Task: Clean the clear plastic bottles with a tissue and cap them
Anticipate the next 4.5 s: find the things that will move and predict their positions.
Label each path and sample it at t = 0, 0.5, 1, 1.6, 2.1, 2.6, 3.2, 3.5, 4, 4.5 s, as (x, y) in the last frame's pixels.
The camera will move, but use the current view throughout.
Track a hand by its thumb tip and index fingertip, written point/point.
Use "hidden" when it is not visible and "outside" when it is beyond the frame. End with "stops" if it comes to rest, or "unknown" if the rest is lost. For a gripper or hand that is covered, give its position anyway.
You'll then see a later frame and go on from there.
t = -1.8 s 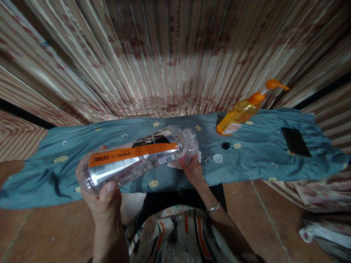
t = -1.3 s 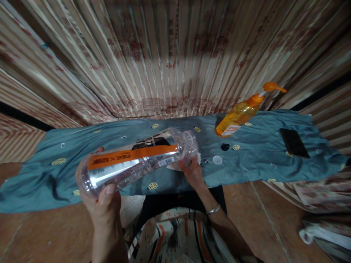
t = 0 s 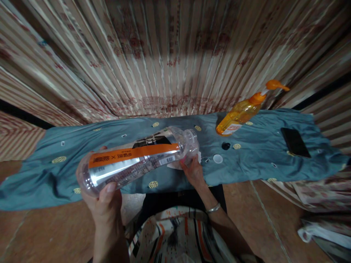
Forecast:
left hand: (118, 181)/(97, 155) (119, 181)/(95, 156) (118, 181)/(94, 156) (119, 182)/(93, 156) (119, 183)/(89, 156) (119, 183)/(95, 157) (119, 182)/(94, 156) (120, 182)/(92, 156) (119, 181)/(97, 155) (119, 181)/(96, 157)

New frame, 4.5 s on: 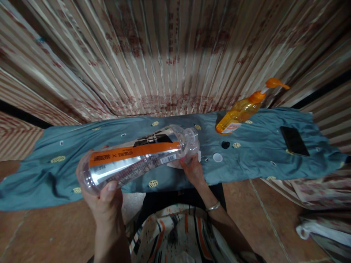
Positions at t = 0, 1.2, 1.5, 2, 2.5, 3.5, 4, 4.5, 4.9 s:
left hand: (120, 180)/(96, 156) (120, 180)/(91, 153) (120, 181)/(91, 154) (120, 181)/(94, 154) (121, 180)/(96, 155) (122, 180)/(97, 152) (122, 179)/(96, 152) (121, 180)/(92, 153) (122, 181)/(89, 153)

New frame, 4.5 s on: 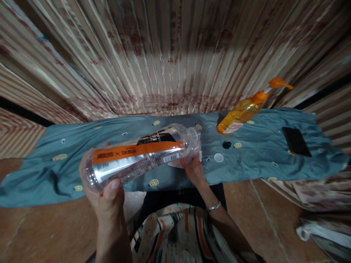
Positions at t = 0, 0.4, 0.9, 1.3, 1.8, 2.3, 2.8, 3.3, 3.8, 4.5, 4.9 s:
left hand: (122, 179)/(94, 151) (123, 179)/(91, 152) (123, 179)/(92, 152) (123, 180)/(93, 151) (124, 180)/(91, 151) (124, 179)/(94, 151) (124, 180)/(96, 150) (121, 180)/(93, 150) (123, 178)/(91, 149) (126, 179)/(101, 156) (125, 179)/(107, 162)

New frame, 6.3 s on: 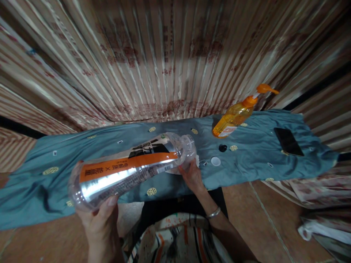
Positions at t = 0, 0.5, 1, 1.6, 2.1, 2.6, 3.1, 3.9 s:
left hand: (125, 193)/(87, 165) (125, 192)/(88, 166) (122, 190)/(97, 168) (122, 191)/(100, 168) (120, 191)/(98, 172) stops

